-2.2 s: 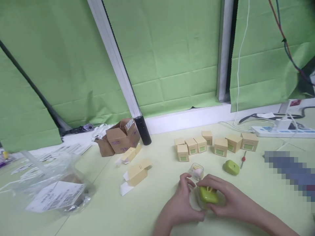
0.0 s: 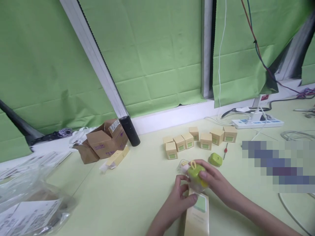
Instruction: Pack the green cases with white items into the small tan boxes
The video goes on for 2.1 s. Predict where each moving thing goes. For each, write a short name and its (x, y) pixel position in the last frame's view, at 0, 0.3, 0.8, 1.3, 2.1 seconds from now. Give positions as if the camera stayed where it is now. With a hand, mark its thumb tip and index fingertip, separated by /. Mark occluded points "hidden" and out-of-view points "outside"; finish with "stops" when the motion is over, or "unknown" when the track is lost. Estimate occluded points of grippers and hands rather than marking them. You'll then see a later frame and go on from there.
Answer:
green case with white item inside: (197, 175) (199, 181) (195, 176) hidden hidden
long tan box with white flap: (197, 215) (199, 210) (195, 204) (191, 201) (190, 199)
left hand: (198, 198)/(189, 184) (197, 197)/(189, 182) (191, 187)/(186, 179) (184, 176)/(190, 180) (181, 174)/(181, 171)
right hand: (198, 170)/(191, 165) (195, 181)/(191, 173) (193, 178)/(190, 171) (194, 170)/(191, 164) (194, 170)/(189, 173)

